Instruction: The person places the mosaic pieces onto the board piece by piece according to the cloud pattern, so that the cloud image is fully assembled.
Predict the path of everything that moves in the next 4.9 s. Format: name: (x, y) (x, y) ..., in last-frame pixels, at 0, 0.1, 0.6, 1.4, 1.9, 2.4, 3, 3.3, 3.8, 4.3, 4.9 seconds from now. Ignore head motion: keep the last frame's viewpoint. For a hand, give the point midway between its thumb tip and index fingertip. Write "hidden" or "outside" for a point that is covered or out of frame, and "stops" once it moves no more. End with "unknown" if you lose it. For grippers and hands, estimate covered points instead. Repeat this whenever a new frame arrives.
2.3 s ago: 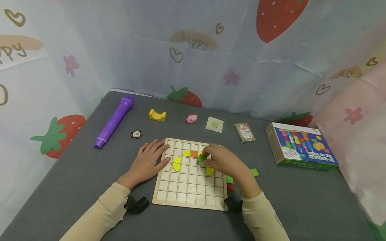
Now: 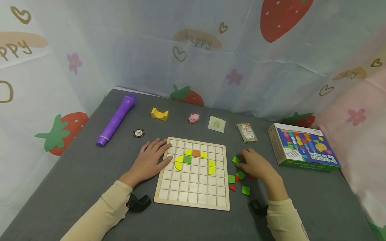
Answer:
green square tile: (235, 160) (236, 160) (235, 159) (200, 157) (195, 161) stops
green square tile: (256, 172) (256, 172) (256, 172) (256, 172) (256, 172) (256, 172) (256, 172) (256, 172) (255, 172) (253, 168) (249, 164)
right hand: (232, 157) (231, 157) (230, 156) (199, 157) (194, 161) (194, 161) (224, 154) (243, 160) (249, 168) (248, 165) (244, 162)

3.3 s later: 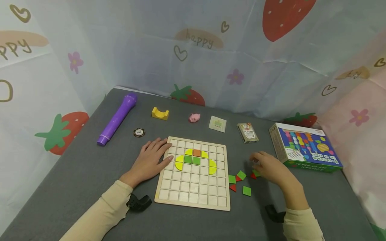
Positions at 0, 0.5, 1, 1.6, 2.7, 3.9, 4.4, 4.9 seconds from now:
green square tile: (256, 173) (257, 172) (255, 168) (250, 164) (205, 161) stops
green square tile: (241, 175) (241, 175) (241, 175) (241, 175) (241, 175) (241, 175) (241, 173) (234, 166)
right hand: (244, 160) (250, 168) (249, 166) (245, 162) (203, 161) (233, 166) (236, 171) (230, 164)

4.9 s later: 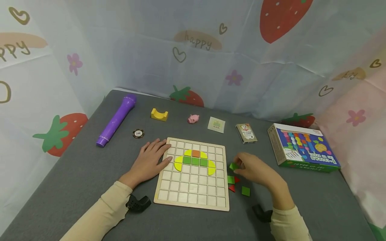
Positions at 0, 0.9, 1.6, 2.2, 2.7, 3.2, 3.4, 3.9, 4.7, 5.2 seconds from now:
green square tile: (233, 167) (191, 167) (186, 168) stops
red triangle tile: (251, 176) (251, 176) (251, 176) (251, 176) (251, 176) (251, 176) (251, 176) hidden hidden (245, 171)
right hand: (229, 165) (189, 167) (186, 168) (198, 160) (201, 161) (202, 161) (201, 162) (221, 159) (242, 171) (237, 168)

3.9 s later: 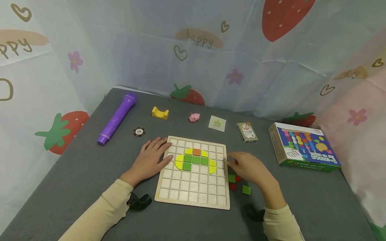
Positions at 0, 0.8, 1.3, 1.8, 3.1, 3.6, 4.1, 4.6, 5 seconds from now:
green square tile: (232, 178) (232, 178) (232, 178) (231, 178) (220, 166) (199, 168) (195, 167) stops
right hand: (222, 157) (243, 170) (238, 167) (227, 174) (217, 166) (197, 168) (194, 167) (203, 168) (231, 181)

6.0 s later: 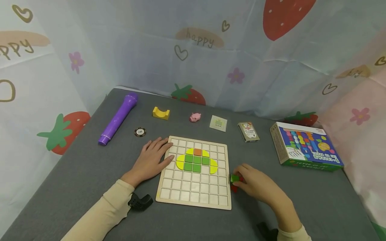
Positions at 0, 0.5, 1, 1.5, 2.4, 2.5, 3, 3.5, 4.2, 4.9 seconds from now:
green square tile: (235, 178) (214, 172) (206, 169) stops
red triangle tile: (245, 173) (245, 173) (245, 173) (245, 173) (245, 173) (245, 173) (245, 173) (246, 171) (225, 169) (207, 177)
right hand: (228, 176) (211, 170) (204, 169) (202, 169) (228, 164) (232, 165) (238, 169) (239, 169) (220, 165) (202, 172)

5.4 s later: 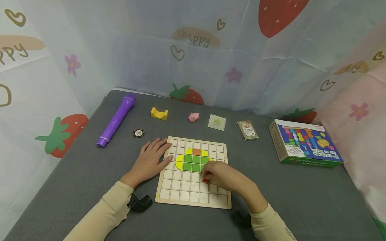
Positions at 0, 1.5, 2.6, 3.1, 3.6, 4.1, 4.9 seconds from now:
red triangle tile: hidden hidden (240, 177) (238, 174) (220, 170) (199, 172) (195, 178)
right hand: (200, 175) (220, 166) (233, 173) (232, 171) (216, 167) (198, 168) (192, 174)

